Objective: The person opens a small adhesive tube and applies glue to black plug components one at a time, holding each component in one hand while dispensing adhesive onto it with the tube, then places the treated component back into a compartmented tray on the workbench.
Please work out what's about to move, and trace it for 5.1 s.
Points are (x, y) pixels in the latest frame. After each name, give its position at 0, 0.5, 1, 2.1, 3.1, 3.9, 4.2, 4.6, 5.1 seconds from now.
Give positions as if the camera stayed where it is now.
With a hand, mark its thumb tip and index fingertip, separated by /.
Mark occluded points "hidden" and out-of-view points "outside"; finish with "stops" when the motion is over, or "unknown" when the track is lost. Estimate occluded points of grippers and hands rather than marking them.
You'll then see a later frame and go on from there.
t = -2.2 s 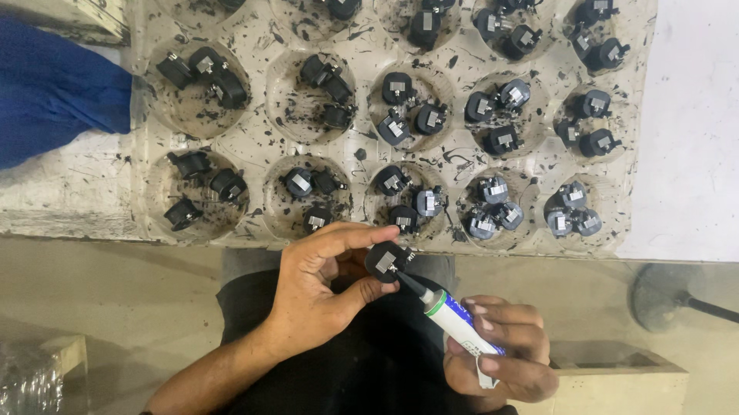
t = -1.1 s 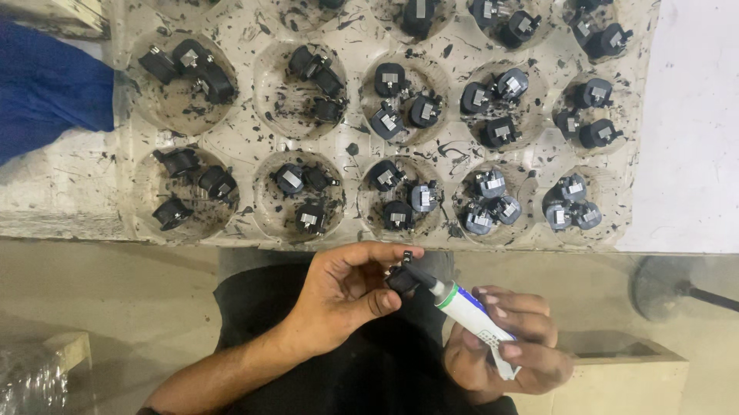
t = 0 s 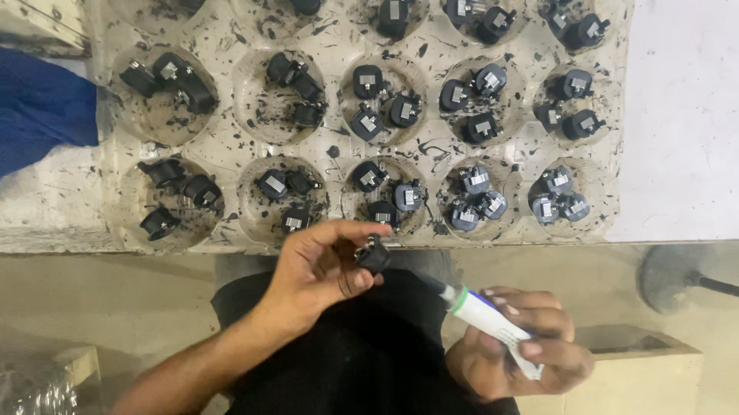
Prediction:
white adhesive tube with black nozzle: (485, 317) (492, 307) (487, 294) (462, 303) (430, 312) (434, 312) (434, 312) (447, 311) (441, 307)
black plug component: (373, 255) outside hidden outside stops
black plug component: (394, 16) (394, 16) (394, 16) (324, 222) (351, 258) (354, 257) (358, 256) (374, 272) (376, 272)
left hand: (370, 274)/(383, 231) (356, 10)/outside (368, 2)/outside (339, 248)/(318, 182) (357, 279)/(353, 233) (358, 281)/(355, 233) (367, 285)/(366, 231) (369, 291)/(379, 246) (365, 290)/(382, 251)
right hand: (493, 327)/(539, 341) (503, 324)/(543, 333) (498, 309)/(536, 315) (462, 316)/(509, 323) (423, 332)/(463, 334) (430, 326)/(467, 337) (436, 324)/(473, 334) (454, 324)/(499, 338) (440, 309)/(484, 335)

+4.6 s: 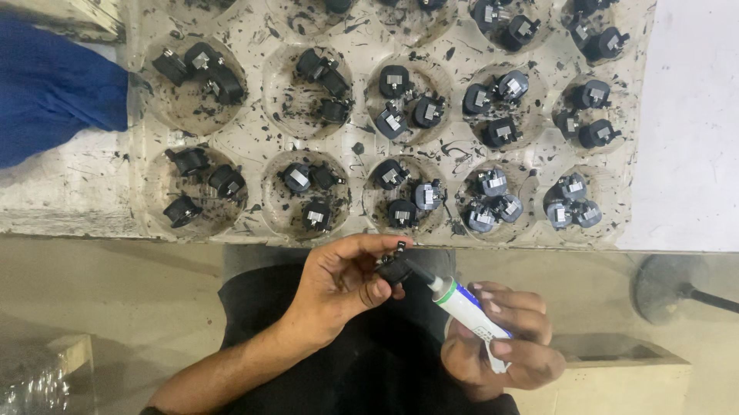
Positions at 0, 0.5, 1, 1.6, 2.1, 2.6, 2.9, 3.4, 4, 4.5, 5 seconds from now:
white adhesive tube with black nozzle: (464, 309) (458, 305) (455, 307) (495, 313) (483, 298) (477, 292) (487, 295) (455, 306) stops
black plug component: (393, 267) (395, 268) (385, 268) (379, 60) (399, 25) (405, 28) stops
black plug component: (432, 2) (432, 2) (432, 2) (432, 2) (432, 2) (410, 85) (396, 137) (376, 248) (381, 251) (383, 251) (377, 247)
left hand: (388, 285)/(398, 243) (385, 285)/(401, 247) (364, 279)/(385, 250) (387, 83)/(378, 39) (416, 45)/(381, 13) unknown
right hand: (471, 321)/(515, 336) (457, 307)/(501, 333) (451, 312)/(489, 329) (497, 326)/(540, 344) (481, 308)/(520, 321) (481, 302)/(515, 313) (492, 307)/(531, 316) (461, 313)/(503, 326) (451, 311)/(499, 334) (442, 320)/(485, 334) (442, 320)/(484, 334)

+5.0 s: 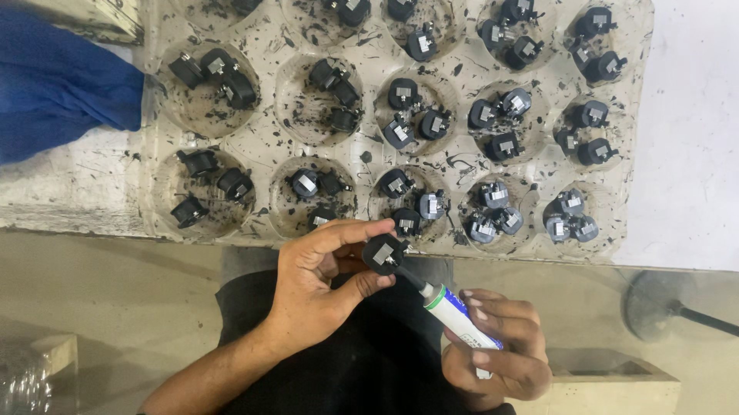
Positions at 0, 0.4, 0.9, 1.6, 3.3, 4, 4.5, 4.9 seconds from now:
white adhesive tube with black nozzle: (457, 318) (476, 320) (467, 314) (508, 323) (473, 301) (454, 303) stops
black plug component: (383, 254) (400, 267) (399, 270) (386, 168) (444, 15) stops
left hand: (387, 279)/(389, 228) (399, 294)/(406, 244) (391, 288)/(403, 248) (385, 193)/(385, 147) unknown
right hand: (445, 328)/(486, 343) (476, 325)/(521, 348) (465, 311)/(505, 340) (509, 334)/(545, 352) (475, 311)/(512, 321) (448, 309)/(495, 329) (442, 303)/(478, 330) (436, 309)/(477, 330)

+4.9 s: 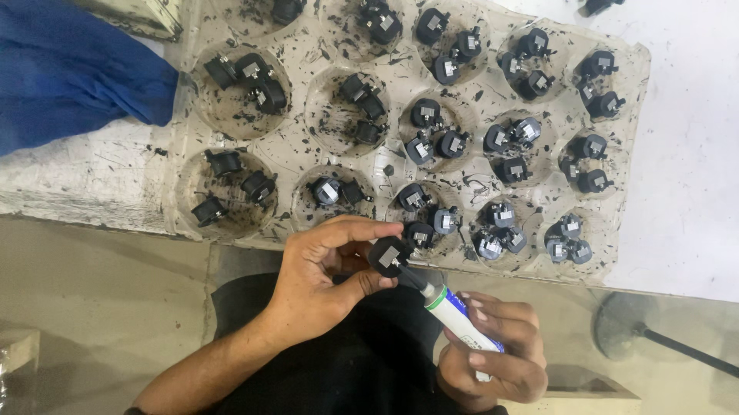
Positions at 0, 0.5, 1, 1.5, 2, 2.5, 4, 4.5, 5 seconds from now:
white adhesive tube with black nozzle: (456, 318) (457, 317) (466, 318) (464, 314) (500, 314) (486, 305) (461, 321) (453, 321) (454, 323)
black plug component: (389, 256) (388, 251) (406, 274) (400, 268) (366, 143) (325, 9) (335, 20) stops
black plug component: (386, 28) (386, 28) (386, 28) (386, 28) (386, 28) (386, 28) (387, 259) (391, 257) (392, 257)
left hand: (385, 276)/(397, 230) (390, 275)/(397, 226) (399, 290)/(413, 247) (387, 281)/(405, 250) (362, 170)/(360, 129) (328, 28)/outside (391, 278)/(393, 238) (388, 274)/(399, 232) (393, 277)/(400, 232)
right hand: (441, 321)/(480, 343) (447, 311)/(481, 342) (473, 318)/(505, 348) (463, 309)/(496, 341) (505, 318)/(541, 338) (485, 312)/(519, 329) (457, 323)/(496, 348) (451, 314)/(478, 344) (447, 324)/(474, 347)

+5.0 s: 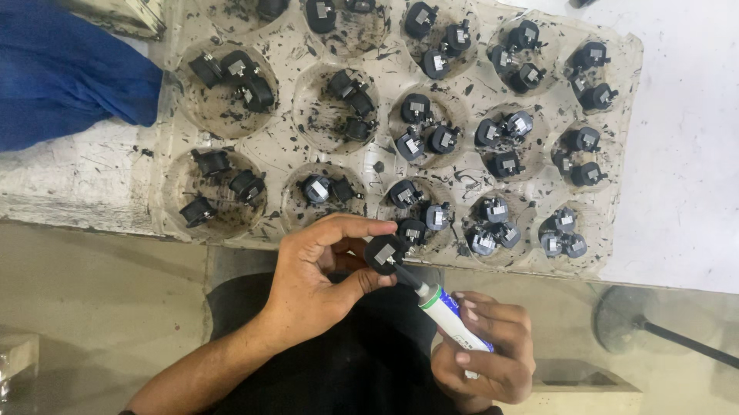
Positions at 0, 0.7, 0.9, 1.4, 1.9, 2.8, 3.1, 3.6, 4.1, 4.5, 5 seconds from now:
white adhesive tube with black nozzle: (449, 319) (458, 314) (461, 311) (456, 315) (471, 307) (455, 304) (456, 299) (470, 306) (452, 311) (441, 311) (443, 312)
black plug component: (385, 254) (401, 273) (397, 268) (386, 270) (339, 35) (358, 37) stops
black plug component: (360, 5) (360, 5) (360, 5) (360, 5) (360, 5) hidden hidden (345, 219) (370, 248) stops
left hand: (386, 274)/(392, 229) (397, 292)/(410, 249) (388, 286)/(403, 247) (365, 274)/(393, 252) (339, 62)/(329, 18) unknown
right hand: (442, 320)/(469, 342) (461, 311)/(489, 341) (458, 307)/(485, 337) (453, 308)/(480, 340) (469, 309)/(502, 332) (452, 308)/(482, 327) (454, 305)/(483, 322) (463, 310)/(500, 330) (447, 314)/(485, 334) (431, 314)/(466, 331) (435, 316)/(463, 335)

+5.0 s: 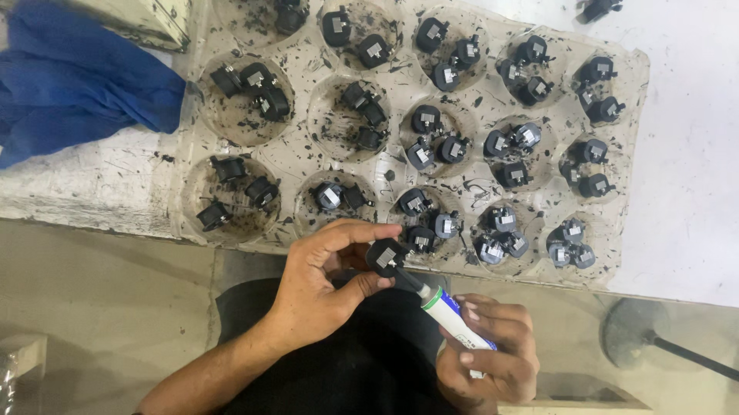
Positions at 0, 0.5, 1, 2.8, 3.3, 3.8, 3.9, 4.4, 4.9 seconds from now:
white adhesive tube with black nozzle: (451, 319) (472, 318) (462, 315) (462, 308) (448, 304) (470, 297) (477, 302) (441, 315) (436, 321)
black plug component: (386, 256) (396, 267) (399, 273) (373, 14) stops
black plug component: hidden hidden hidden hidden hidden hidden (238, 18) (356, 255) (364, 268)
left hand: (386, 278)/(397, 230) (397, 288)/(405, 243) (390, 289)/(404, 252) unknown
right hand: (444, 323)/(472, 343) (467, 318)/(499, 342) (458, 310)/(487, 340) (460, 313)/(484, 333) (446, 309)/(473, 325) (472, 307)/(495, 319) (480, 311)/(506, 326) (437, 317)/(465, 340) (434, 316)/(459, 342)

